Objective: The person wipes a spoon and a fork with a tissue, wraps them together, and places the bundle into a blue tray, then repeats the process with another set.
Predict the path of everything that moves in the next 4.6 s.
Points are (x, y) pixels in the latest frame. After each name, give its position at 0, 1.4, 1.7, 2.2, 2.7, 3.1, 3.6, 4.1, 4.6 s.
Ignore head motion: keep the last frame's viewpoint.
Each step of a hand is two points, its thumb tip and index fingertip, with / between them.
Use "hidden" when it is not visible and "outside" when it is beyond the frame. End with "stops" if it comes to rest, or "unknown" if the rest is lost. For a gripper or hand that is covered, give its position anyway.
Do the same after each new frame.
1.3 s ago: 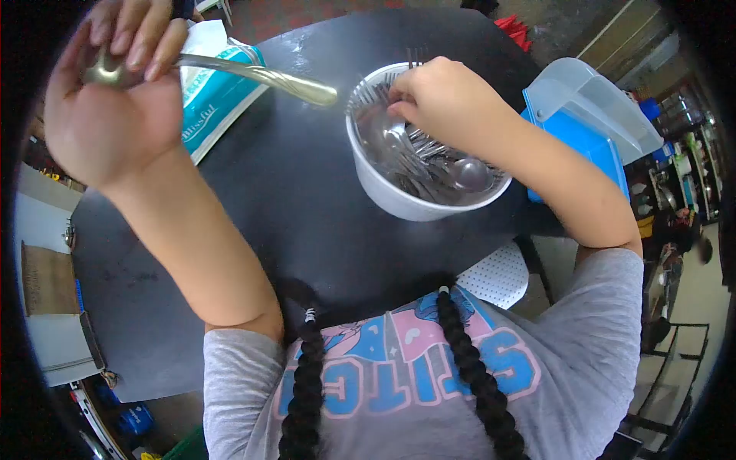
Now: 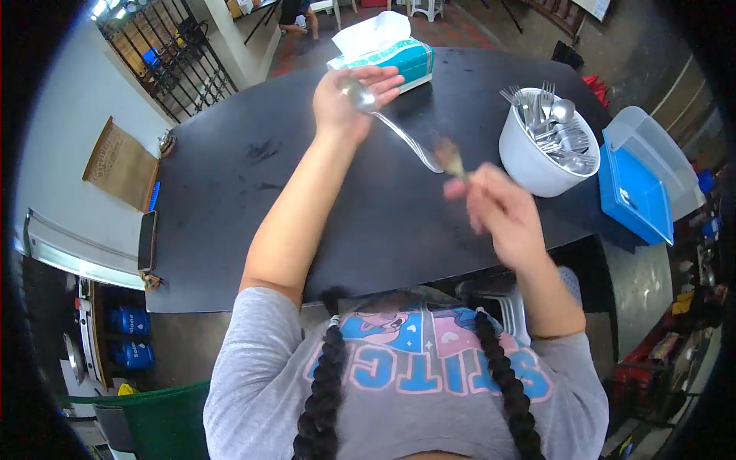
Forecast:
metal spoon: (391, 124) (434, 103) (431, 106) (425, 113) (421, 118) (439, 104) (450, 94) (403, 141) (417, 138)
metal fork: (458, 172) (434, 103) (431, 106) (425, 113) (421, 118) (439, 104) (450, 94) (403, 141) (417, 138)
white tissue: (371, 34) (375, 34) (382, 26) (381, 11) outside (422, 179) (387, 187) (376, 151) (388, 176)
left hand: (343, 66)/(378, 64) (382, 21)/(371, 17) (382, 2)/outside outside outside (441, 141)/(446, 148) (355, 142)/(367, 115) (364, 167)/(360, 125) (370, 173)/(376, 164)
right hand: (466, 192)/(452, 191) (440, 109)/(433, 122) (437, 111)/(431, 125) (432, 117)/(427, 131) (429, 122)/(424, 136) (442, 111)/(432, 120) (455, 101)/(446, 110) (415, 147)/(414, 158) (424, 139)/(424, 151)

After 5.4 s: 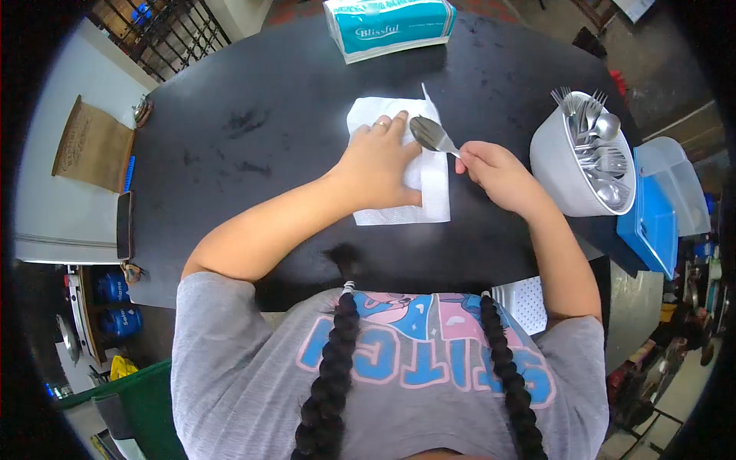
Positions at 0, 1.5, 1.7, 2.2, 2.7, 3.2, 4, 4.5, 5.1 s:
metal spoon: (452, 149) (456, 172) (449, 171) (447, 173) (446, 176) (440, 176) hidden hidden hidden
metal fork: (452, 149) (456, 172) (449, 171) (447, 173) (446, 176) (440, 176) hidden hidden hidden
white tissue: (408, 167) (410, 159) (406, 165) (411, 159) (427, 179) (420, 171) (461, 150) (463, 132) (546, 122)
left hand: (399, 182)/(411, 145) (369, 137)/(360, 105) (377, 134)/(366, 120) (390, 133)/(389, 119) (439, 154)/(440, 146) (410, 151)/(401, 131) (427, 150)/(420, 142) (440, 136)/(431, 123) (460, 130)/(465, 111)
right hand: (463, 155)/(464, 169) (469, 176)/(471, 185) (462, 176)/(464, 187) (461, 178)/(465, 189) (459, 183)/(463, 190) (458, 184)/(459, 191) (497, 195)/(486, 193) (493, 177)/(475, 170) (557, 175)/(575, 162)

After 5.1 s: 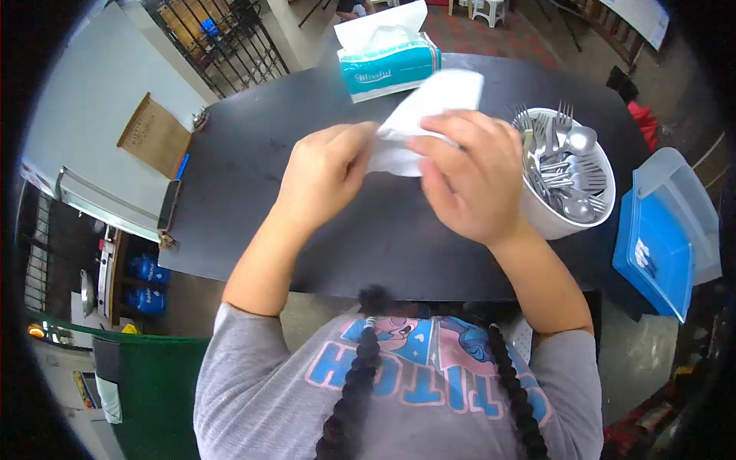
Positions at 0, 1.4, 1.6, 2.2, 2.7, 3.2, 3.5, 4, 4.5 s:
metal spoon: hidden (418, 209) (422, 217) (438, 243) (442, 244) (407, 143) (412, 118) (376, 84) (353, 80)
metal fork: hidden (418, 209) (422, 217) (438, 243) (442, 244) (407, 143) (412, 118) (376, 84) (353, 80)
white tissue: (423, 121) (386, 188) (392, 196) (403, 219) (405, 231) (375, 158) (386, 138) (374, 117) (352, 116)
left hand: (366, 139)/(367, 125) (360, 164)/(375, 160) (368, 169)/(382, 166) (369, 154)/(380, 167) (393, 199)/(394, 197) (352, 145)/(356, 146) (361, 143)/(365, 147) (349, 131)/(361, 132) (324, 120)/(334, 119)
right hand: (427, 160)/(418, 140) (395, 152)/(391, 136) (393, 167)/(390, 152) (406, 195)/(425, 199) (401, 210)/(423, 209) (432, 130)/(443, 133) (366, 206)/(342, 190) (386, 155)/(378, 142) (391, 161)/(386, 146)

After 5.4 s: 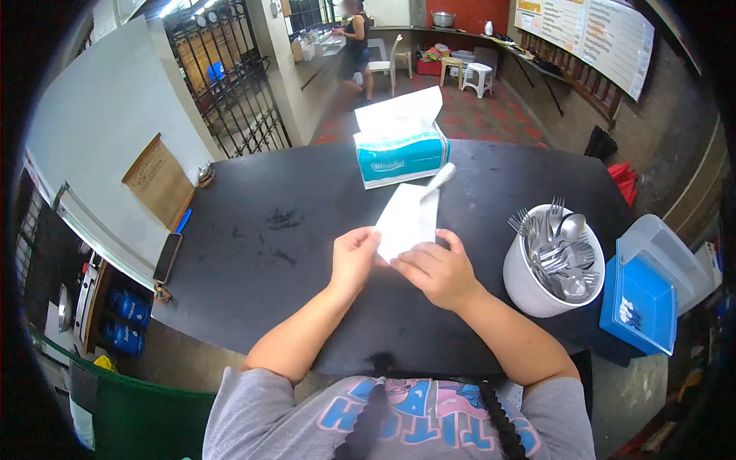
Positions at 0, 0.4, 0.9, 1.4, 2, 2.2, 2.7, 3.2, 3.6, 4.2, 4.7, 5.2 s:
metal spoon: (421, 200) hidden hidden hidden (417, 205) (452, 223) (456, 230) (423, 222) (446, 249) hidden hidden hidden
metal fork: (421, 200) hidden hidden hidden (417, 205) (452, 223) (456, 230) (423, 222) (446, 249) hidden hidden hidden
white tissue: (407, 221) (421, 242) (423, 274) (424, 279) (388, 208) (419, 228) (429, 229) (392, 222) (407, 240) (405, 265) (401, 271) (408, 263)
left hand: (377, 226)/(385, 229) (400, 253)/(403, 249) (404, 263)/(402, 270) (416, 267)/(412, 272) (366, 217)/(370, 220) (395, 241)/(399, 238) (403, 244)/(405, 235) (372, 226)/(372, 231) (391, 243)/(389, 248) (399, 261)/(398, 265) (391, 264)/(392, 257) (393, 261)/(391, 246)
right hand: (409, 267)/(399, 262) (424, 253)/(419, 247) (416, 263)/(413, 250) (418, 265)/(419, 258) (434, 245)/(439, 246) (404, 256)/(388, 259) (422, 233)/(409, 228) (415, 265)/(408, 248) (416, 267)/(405, 254) (412, 268)/(416, 262) (408, 260)/(401, 261) (413, 257)/(406, 279)

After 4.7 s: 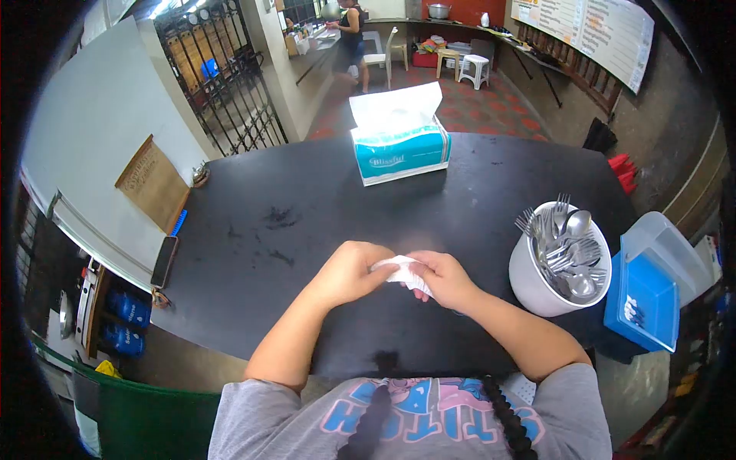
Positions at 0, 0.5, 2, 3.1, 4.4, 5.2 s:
white tissue: (404, 273) (414, 266) hidden (398, 279) (409, 267) (481, 364)
left hand: (393, 267)/(394, 259) (395, 263)/(393, 248) (392, 280)/(395, 272) (391, 286)/(393, 279) (397, 268)/(407, 256) (454, 357)/(466, 349)
right hand: (411, 261)/(403, 262) (416, 258)/(410, 281) (405, 279)/(401, 286) (407, 283)/(412, 278) (420, 263)/(421, 254) (477, 359)/(472, 363)

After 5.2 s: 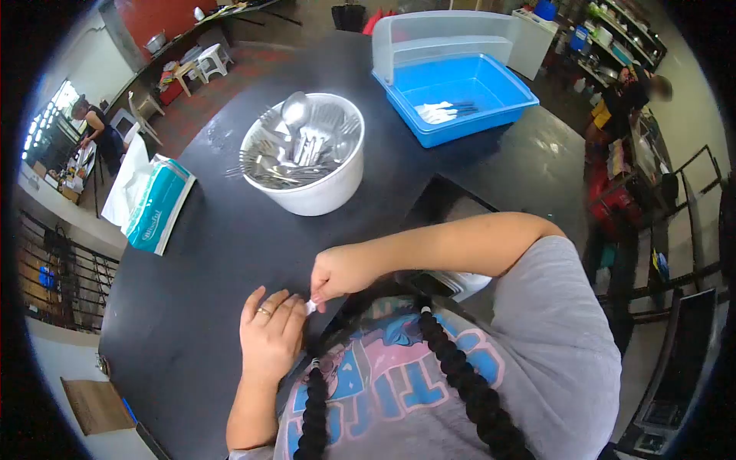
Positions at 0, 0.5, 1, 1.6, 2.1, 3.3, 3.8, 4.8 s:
metal spoon: hidden (452, 72) (432, 103) (433, 104) hidden hidden hidden hidden
metal fork: hidden (452, 72) (432, 103) (433, 104) hidden hidden hidden hidden
white tissue: (311, 306) (438, 68) (423, 96) (421, 98) (410, 99) (410, 99) (410, 99) hidden
metal spoon: (296, 116) (296, 116) (296, 116) (296, 116) (296, 116) (297, 70) (299, 74) (286, 107)
left hand: (302, 316)/(298, 303) (251, 269)/(221, 239) (239, 269)/(227, 243) (237, 269)/(234, 255) (238, 271)/(237, 261) (212, 268)/(211, 257) (201, 191)/(202, 179) (254, 130)/(254, 121)
right hand: (318, 299)/(325, 304) (453, 75)/(450, 70) (429, 104)/(422, 97) (429, 103)/(422, 100) (429, 104)/(422, 101) (344, 34)/(330, 26) (337, 48)/(319, 41) (322, 81)/(313, 84)

